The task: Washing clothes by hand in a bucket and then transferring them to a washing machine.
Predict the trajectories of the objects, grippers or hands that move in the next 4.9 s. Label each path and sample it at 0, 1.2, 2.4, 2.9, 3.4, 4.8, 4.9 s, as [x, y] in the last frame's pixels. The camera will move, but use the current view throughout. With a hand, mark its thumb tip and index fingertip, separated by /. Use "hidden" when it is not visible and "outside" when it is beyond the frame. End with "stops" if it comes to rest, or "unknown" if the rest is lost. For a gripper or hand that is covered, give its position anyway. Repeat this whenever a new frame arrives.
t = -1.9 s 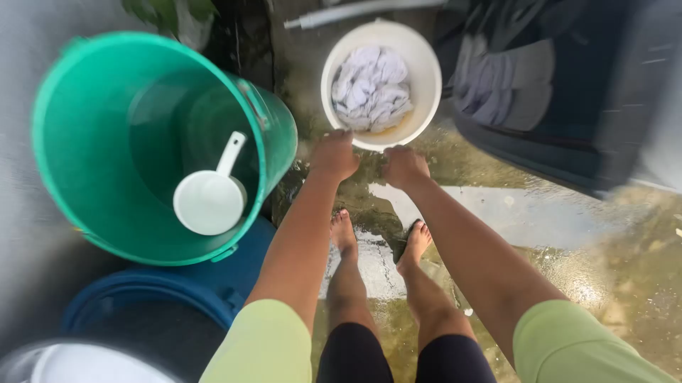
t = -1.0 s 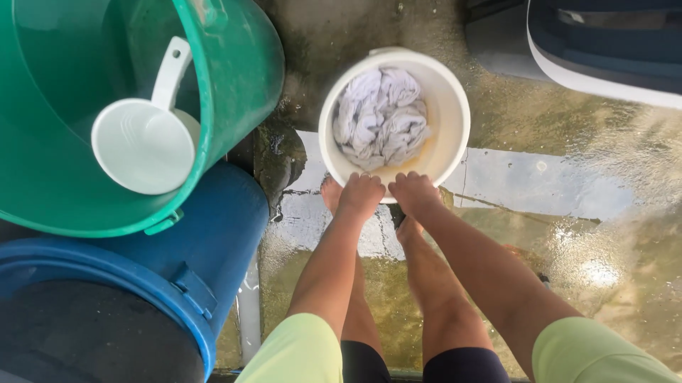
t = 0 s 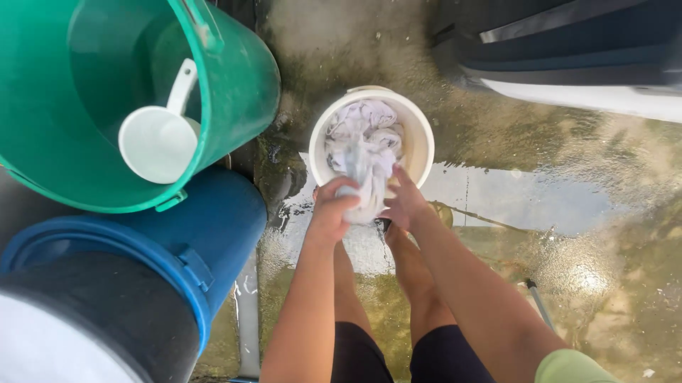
small white garment: [362, 189] [372, 198] outside outside outside hidden hidden
left hand: [353, 200]/[352, 184] [348, 186]/[364, 178] outside outside unknown
right hand: [384, 173]/[382, 171] [377, 198]/[383, 186] unknown

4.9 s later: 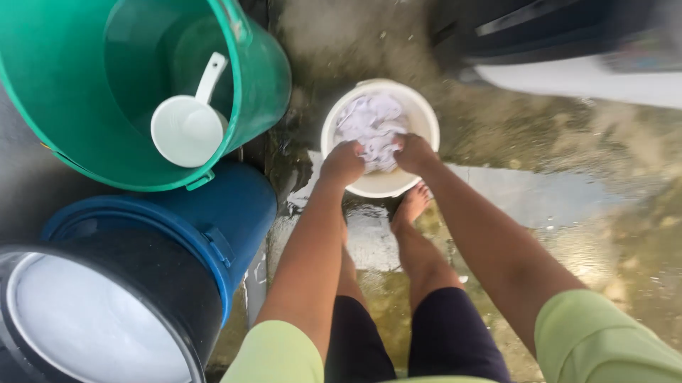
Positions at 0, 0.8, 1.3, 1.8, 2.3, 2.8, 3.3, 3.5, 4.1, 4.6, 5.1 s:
small white garment: hidden [405, 168] [378, 170] [392, 188] [401, 187] [524, 189] outside outside hidden hidden hidden
small white garment: hidden hidden hidden hidden hidden hidden hidden hidden [370, 144] [372, 177] [371, 164]
left hand: [361, 158]/[361, 150] [388, 173]/[380, 142] [352, 172]/[343, 139] [365, 150]/[377, 139] [389, 156]/[389, 154] [489, 139]/[524, 128] outside outside [350, 159]/[349, 147] [356, 155]/[341, 152] [363, 180]/[375, 162]
right hand: [397, 153]/[394, 142] [423, 188]/[442, 182] [391, 175]/[387, 153] [394, 199]/[409, 188] [433, 182]/[445, 184] [585, 179]/[597, 178] unknown

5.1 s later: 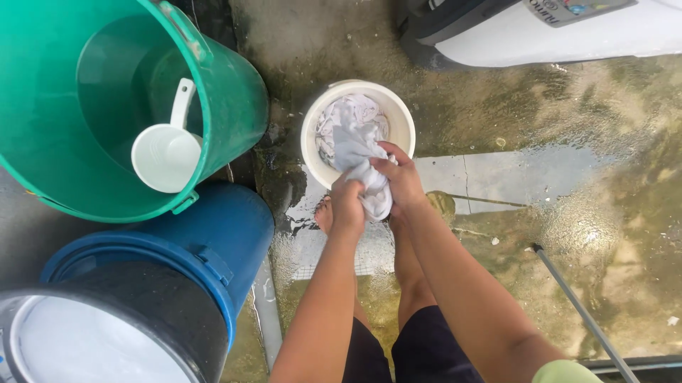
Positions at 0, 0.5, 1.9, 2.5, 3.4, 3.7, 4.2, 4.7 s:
small white garment: [364, 168] [336, 142] [500, 166] outside hidden hidden hidden hidden
small white garment: hidden hidden hidden hidden hidden [355, 139] [369, 154] [402, 171]
left hand: [359, 185]/[368, 165] [336, 145]/[323, 127] [427, 134]/[447, 77] outside [351, 156]/[351, 148] [344, 156]/[344, 152] [352, 155]/[333, 141] [396, 174]/[396, 168]
right hand: [375, 162]/[374, 143] [366, 159]/[405, 114] [539, 224]/[560, 162] outside [359, 149]/[353, 123] [362, 149]/[363, 150] [376, 179]/[378, 177] [432, 139]/[403, 133]

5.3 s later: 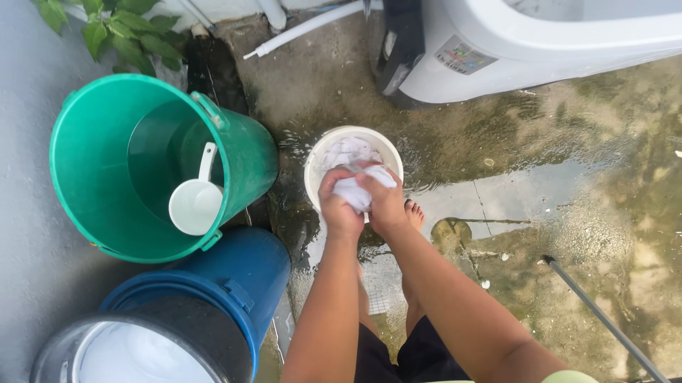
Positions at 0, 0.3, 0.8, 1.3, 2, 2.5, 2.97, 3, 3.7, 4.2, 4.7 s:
small white garment: [359, 187] [354, 188] outside hidden hidden hidden hidden hidden hidden hidden hidden
small white garment: hidden hidden hidden hidden [349, 184] [361, 200] [350, 210] [347, 213] [357, 192] [348, 177] [339, 185]
left hand: [348, 187]/[352, 182] [337, 185]/[345, 173] outside [348, 179]/[351, 175] [342, 188]/[336, 186] [337, 189]/[351, 184] [341, 225]/[349, 207] [334, 226]/[344, 208] [344, 188]/[344, 171] [333, 174]/[334, 166] [328, 170]/[337, 155]
right hand: [365, 176]/[364, 160] [360, 186]/[364, 182] outside [369, 175]/[366, 165] [355, 195]/[355, 188] [377, 218]/[375, 198] [368, 190]/[353, 180] [361, 192]/[347, 177] [371, 188]/[360, 175] [357, 186]/[378, 157] [342, 173]/[347, 161]

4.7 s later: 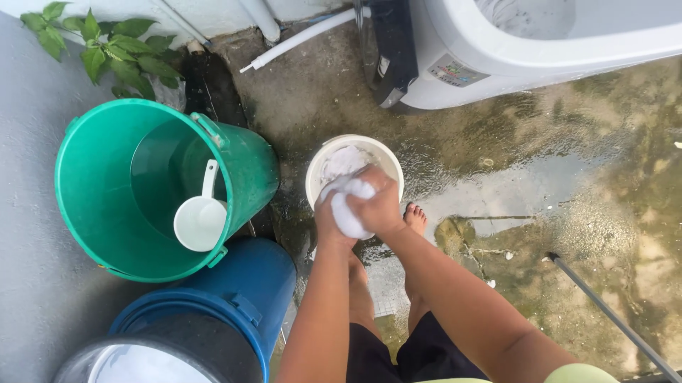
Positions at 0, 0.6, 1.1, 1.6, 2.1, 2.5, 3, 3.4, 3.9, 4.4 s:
small white garment: [348, 204] [435, 172] outside hidden hidden hidden hidden hidden hidden hidden
large white garment: hidden hidden hidden [352, 161] [353, 169] [351, 180] [362, 222] [364, 216] [344, 232] [365, 228]
left hand: [337, 190]/[345, 175] [400, 164]/[409, 148] outside [354, 180]/[359, 174] [356, 202]/[352, 193] [350, 221]/[344, 209] [344, 206]/[336, 191] [343, 215]/[342, 200] [322, 233]/[320, 215] [315, 258]/[314, 235]
right hand: [351, 194]/[355, 181] [458, 170]/[465, 150] outside [392, 172]/[391, 171] [361, 190]/[356, 170] [363, 199]/[363, 188] [367, 276]/[362, 252] [406, 210]/[375, 206] [385, 236]/[376, 210] [411, 283]/[387, 271]

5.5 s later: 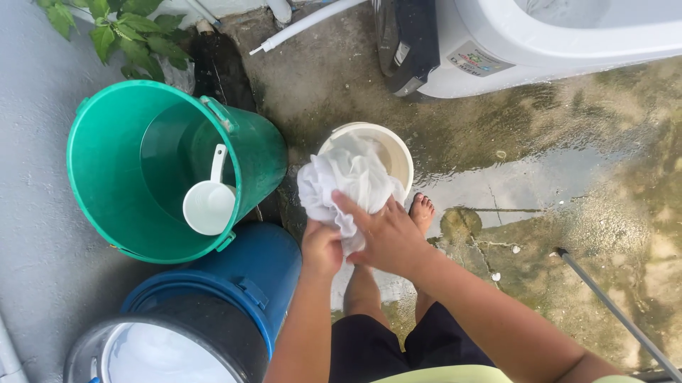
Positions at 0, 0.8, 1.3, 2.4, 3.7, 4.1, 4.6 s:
large white garment: [345, 189] [337, 247] [390, 188] [363, 214] outside outside hidden
left hand: [344, 227]/[337, 188] [353, 217]/[369, 195] [370, 219]/[359, 197] [337, 231]/[332, 202] outside [522, 72]/[538, 19] [347, 185]/[343, 173]
right hand: [350, 261]/[343, 192] [361, 292]/[339, 286] [404, 224]/[411, 176] [391, 196]/[376, 190] outside outside [365, 182]/[359, 167]

